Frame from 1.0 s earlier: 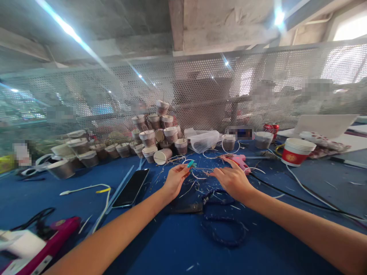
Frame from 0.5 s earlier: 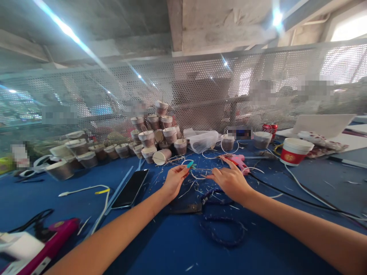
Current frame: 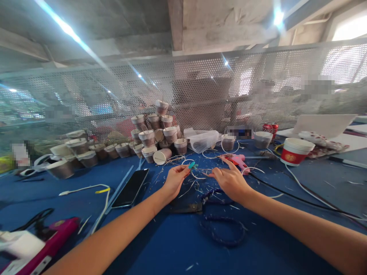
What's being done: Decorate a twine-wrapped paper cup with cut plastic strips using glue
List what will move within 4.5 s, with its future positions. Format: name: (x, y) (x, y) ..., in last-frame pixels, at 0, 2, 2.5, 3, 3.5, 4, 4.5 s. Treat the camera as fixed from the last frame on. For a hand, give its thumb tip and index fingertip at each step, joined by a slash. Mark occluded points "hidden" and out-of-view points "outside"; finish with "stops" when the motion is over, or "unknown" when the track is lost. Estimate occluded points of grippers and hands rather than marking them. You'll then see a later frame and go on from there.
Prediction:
bundle of thin strips with teal piece: (192, 166) (178, 161) (179, 161) (180, 161) (182, 162) (182, 160) (188, 166)
wide translucent plastic strip: (277, 196) (277, 176) (291, 177) (305, 177) (324, 185) (349, 194) outside
thin white plastic strip: (257, 170) (257, 170) (257, 170) (271, 162) (223, 149) (222, 146) hidden
left hand: (192, 168)/(190, 168) (178, 162)/(178, 162) (179, 164)/(179, 163) (179, 163)/(179, 163) (181, 164)/(181, 164) (179, 163)/(181, 161) (187, 167)/(186, 166)
right hand: (212, 171)/(216, 178) (247, 146)/(262, 156) (265, 169)/(273, 164) (287, 152)/(293, 160) (215, 136)/(216, 132) (232, 145)/(235, 145) (233, 155)/(237, 152)

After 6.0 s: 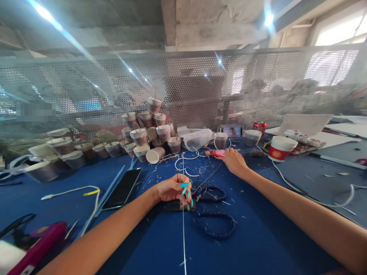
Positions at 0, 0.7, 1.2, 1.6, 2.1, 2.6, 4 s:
bundle of thin strips with teal piece: (185, 189) (187, 167) (188, 168) (188, 168) stops
left hand: (185, 187)/(183, 189) (185, 167)/(181, 170) (187, 169)/(185, 170) (186, 167)/(183, 168) (185, 167)/(184, 166) (185, 167)/(183, 168) (183, 167)/(180, 168)
right hand: (218, 157)/(226, 155) (198, 183)/(203, 179) (204, 174)/(208, 177) (205, 172)/(209, 176) (206, 171)/(208, 173) (207, 173)/(209, 174) (203, 174)/(206, 173)

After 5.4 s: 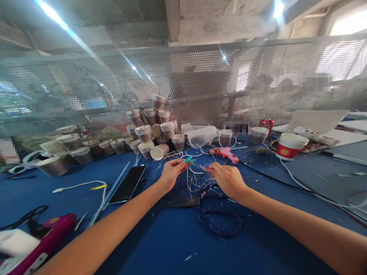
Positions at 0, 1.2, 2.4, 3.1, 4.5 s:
right hand: (212, 170)/(211, 172) (212, 170)/(211, 175) (206, 171)/(212, 173) (208, 170)/(212, 175) (207, 170)/(212, 164)

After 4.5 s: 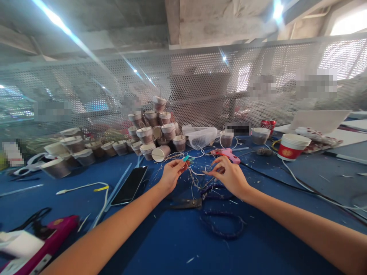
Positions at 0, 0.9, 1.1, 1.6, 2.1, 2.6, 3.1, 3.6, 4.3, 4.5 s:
bundle of thin strips with teal piece: (188, 162) (194, 165) (198, 167) (199, 166) (201, 168) (200, 168) (202, 170) stops
left hand: (186, 161)/(184, 163) (194, 164)/(191, 166) (198, 166)/(196, 168) (199, 165)/(195, 166) (200, 165)/(189, 154) (198, 165)/(185, 151) (199, 167)/(192, 151) (196, 173)/(200, 166) (195, 171)/(196, 167) (198, 174)/(198, 168)
right hand: (209, 171)/(214, 165) (202, 176)/(208, 174) (204, 176)/(208, 176) (204, 173)/(211, 181) (205, 170)/(209, 180) (206, 166)/(210, 178) (207, 165)/(212, 177) (206, 166)/(210, 180) (204, 170)/(210, 179) (204, 170)/(211, 178)

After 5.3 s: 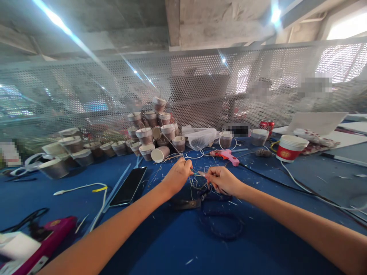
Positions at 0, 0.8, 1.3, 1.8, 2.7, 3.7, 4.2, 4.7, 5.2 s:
pink hot glue gun: (226, 155) (226, 155) (225, 155) (224, 147) (220, 153) (213, 160) stops
right hand: (202, 175)/(209, 182) (212, 161)/(214, 171) (223, 157)/(233, 155) (227, 151)/(231, 152) (221, 160)/(224, 157) (219, 169)/(220, 160) stops

